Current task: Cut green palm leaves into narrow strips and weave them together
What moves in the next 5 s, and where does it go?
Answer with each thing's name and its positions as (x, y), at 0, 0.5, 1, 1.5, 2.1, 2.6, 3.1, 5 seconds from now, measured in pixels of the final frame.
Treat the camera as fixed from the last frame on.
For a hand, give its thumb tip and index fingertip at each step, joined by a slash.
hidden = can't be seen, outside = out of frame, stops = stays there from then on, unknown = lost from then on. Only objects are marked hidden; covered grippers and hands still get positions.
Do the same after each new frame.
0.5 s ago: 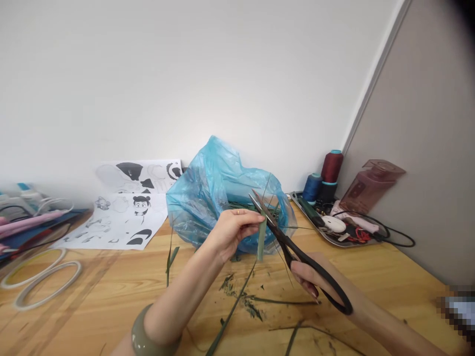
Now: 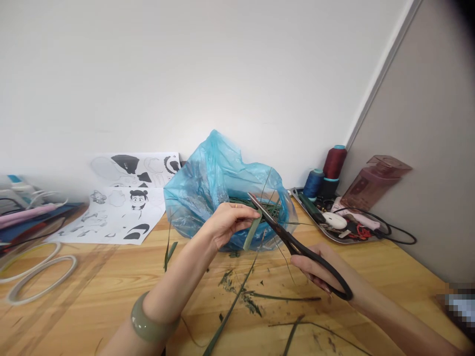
black-handled scissors: (283, 234) (304, 211) (309, 216) (305, 219) (332, 213) (324, 213) (320, 213) (306, 274)
short folded palm leaf piece: (252, 231) (292, 263) (305, 273) (308, 279) (301, 247) (310, 257) (310, 261) (283, 227)
left hand: (262, 215)/(259, 216) (296, 241)/(290, 237) (311, 259)/(299, 256) (309, 253)/(303, 257) (311, 266)/(303, 254) (312, 277)/(307, 274) (310, 272)/(306, 277) (289, 236)/(287, 236)
right hand: (290, 259)/(314, 278) (294, 259)/(295, 261) (302, 267)/(311, 279) (301, 269)/(302, 274) (315, 246)/(316, 245) (308, 255)/(318, 267) (301, 256)/(306, 267) (313, 327)/(311, 340)

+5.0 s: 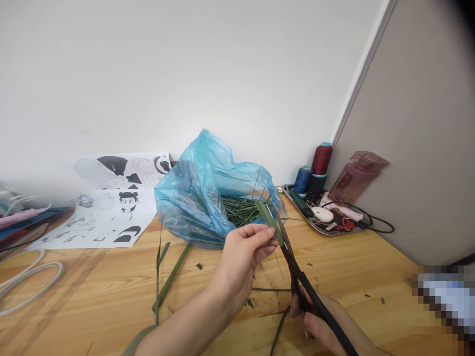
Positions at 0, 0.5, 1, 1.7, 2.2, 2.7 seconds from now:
black-handled scissors: (292, 265) (296, 272) (294, 268) (306, 255) (312, 247) (350, 244)
short folded palm leaf piece: (270, 222) (271, 220) (270, 220) (271, 222) (275, 228) (301, 260)
left hand: (276, 230)/(274, 230) (278, 230)/(274, 232) (277, 229)/(272, 233) (277, 231)/(274, 235) (284, 239)/(280, 243) (315, 276)/(311, 285)

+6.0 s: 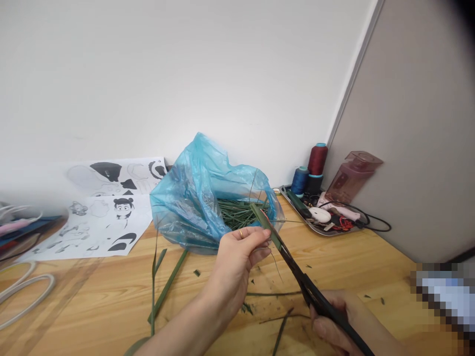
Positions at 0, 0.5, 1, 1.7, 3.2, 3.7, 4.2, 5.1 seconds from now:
black-handled scissors: hidden (335, 230) (328, 225) (258, 174) (299, 275) (301, 274) (306, 254) (314, 215)
short folded palm leaf piece: (265, 224) (292, 256) (300, 279) (301, 279) (260, 220) (261, 220) (261, 220) (292, 248)
left hand: (271, 230)/(270, 235) (295, 264)/(291, 266) (299, 285)/(299, 287) (303, 289)/(301, 287) (267, 224)/(266, 228) (265, 225)/(266, 228) (266, 225)/(267, 227) (298, 262)/(295, 268)

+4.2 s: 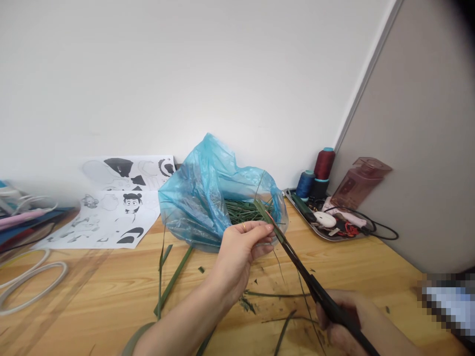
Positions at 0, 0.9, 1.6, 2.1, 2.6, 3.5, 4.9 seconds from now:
black-handled scissors: (311, 256) (321, 218) (334, 188) (272, 178) (294, 198) (319, 237) (302, 266)
short folded palm leaf piece: (269, 221) (299, 249) (306, 279) (243, 211) hidden hidden hidden
long green palm leaf: (160, 289) (160, 289) (160, 289) (160, 289) (157, 323) (147, 219) (245, 233)
left hand: (273, 225)/(274, 228) (305, 263)/(301, 269) (307, 285)/(304, 285) (243, 205)/(243, 199) (163, 235)/(175, 233) (157, 216)/(159, 214) (281, 228)/(276, 226)

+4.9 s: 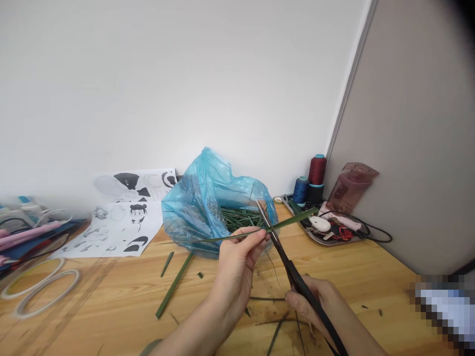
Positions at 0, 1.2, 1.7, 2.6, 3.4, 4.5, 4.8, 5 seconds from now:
black-handled scissors: (289, 267) (343, 208) (352, 205) (356, 204) (356, 221) (322, 232) (326, 232) (338, 225)
long green palm leaf: (234, 237) (284, 297) (289, 294) hidden hidden hidden hidden hidden
short tapered palm leaf piece: (295, 219) (280, 252) (280, 252) (280, 252) (297, 252) (292, 258) (302, 270) (311, 290)
left hand: (265, 232)/(261, 230) (264, 223)/(256, 227) (276, 241)/(272, 241) (232, 208)/(235, 210) (293, 255)/(289, 259) (293, 255)/(281, 246) (295, 271)/(290, 265) (309, 297)/(306, 299)
right hand: (284, 293)/(305, 309) (334, 240)/(334, 266) (341, 237)/(339, 265) (341, 238)/(345, 265) (342, 249)/(349, 275) (305, 275)/(305, 279) (314, 267)/(318, 273) (315, 261)/(318, 266)

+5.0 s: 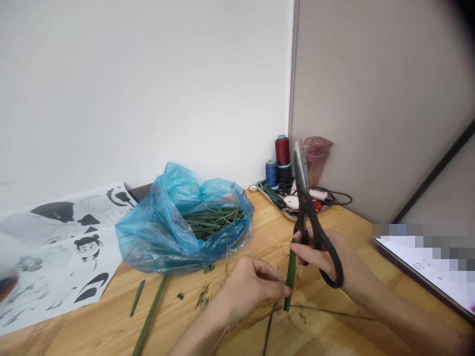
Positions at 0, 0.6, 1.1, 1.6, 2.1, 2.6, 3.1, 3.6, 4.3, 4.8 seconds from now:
black-handled scissors: (305, 203) (294, 219) (290, 225) (296, 224) (310, 222) (316, 226) (287, 233) (288, 233) (288, 232) (283, 256)
short tapered palm leaf piece: (291, 277) (263, 258) (259, 256) (267, 251) (263, 259) (264, 252) (233, 222) (224, 217) (281, 262) (279, 281)
left hand: (290, 285)/(288, 287) (278, 269)/(280, 269) (278, 276)/(280, 276) (285, 270)/(286, 274) (269, 255)/(269, 262) (279, 257)/(274, 260) (249, 239)/(244, 230) (239, 233)/(221, 206) (290, 292)/(266, 234) (284, 267)/(280, 263)
right hand: (290, 245)/(294, 248) (280, 262)/(287, 269) (277, 278)/(289, 286) (281, 267)/(288, 285) (286, 266)/(287, 277) (286, 274)/(288, 280) (283, 269)/(294, 286) unknown

